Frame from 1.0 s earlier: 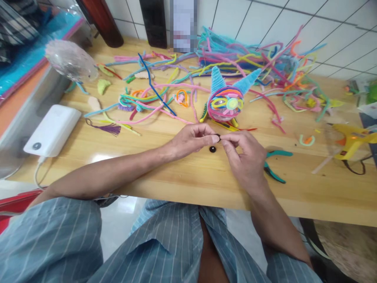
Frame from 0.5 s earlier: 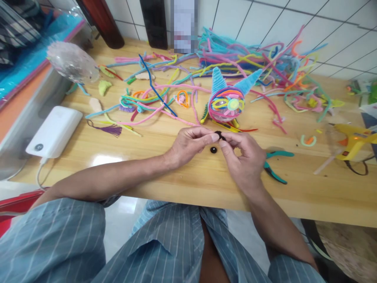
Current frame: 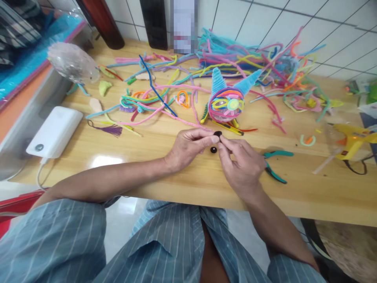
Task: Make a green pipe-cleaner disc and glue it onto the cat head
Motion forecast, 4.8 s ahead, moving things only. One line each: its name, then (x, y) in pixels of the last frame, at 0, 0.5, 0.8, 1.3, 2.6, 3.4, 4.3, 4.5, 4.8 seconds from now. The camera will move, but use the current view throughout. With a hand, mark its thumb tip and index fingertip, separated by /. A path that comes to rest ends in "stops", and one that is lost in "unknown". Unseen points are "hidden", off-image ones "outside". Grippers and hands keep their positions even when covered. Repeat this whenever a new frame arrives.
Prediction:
black pipe cleaner with coiled end: (218, 135) (222, 132) (220, 136) (220, 135) (218, 149) (216, 152) (222, 172) (224, 173) (228, 177)
teal-handled pliers: (272, 164) (272, 164) (272, 164) (272, 164) (272, 164) (267, 161) (254, 165) (251, 163) (250, 162)
left hand: (224, 140)/(217, 140) (218, 127)/(214, 137) (223, 132)/(214, 139) (223, 136)/(219, 137) (224, 138)/(213, 136) (216, 140)/(215, 137) (225, 146)/(217, 148) (226, 148)/(218, 150) (227, 152)/(218, 153)
right hand: (221, 144)/(214, 137) (228, 139)/(223, 133) (228, 140)/(220, 138) (226, 142)/(216, 139) (228, 143)/(230, 133) (265, 169)/(273, 150) (251, 168)/(269, 151) (249, 168)/(267, 150) (246, 166)/(264, 149)

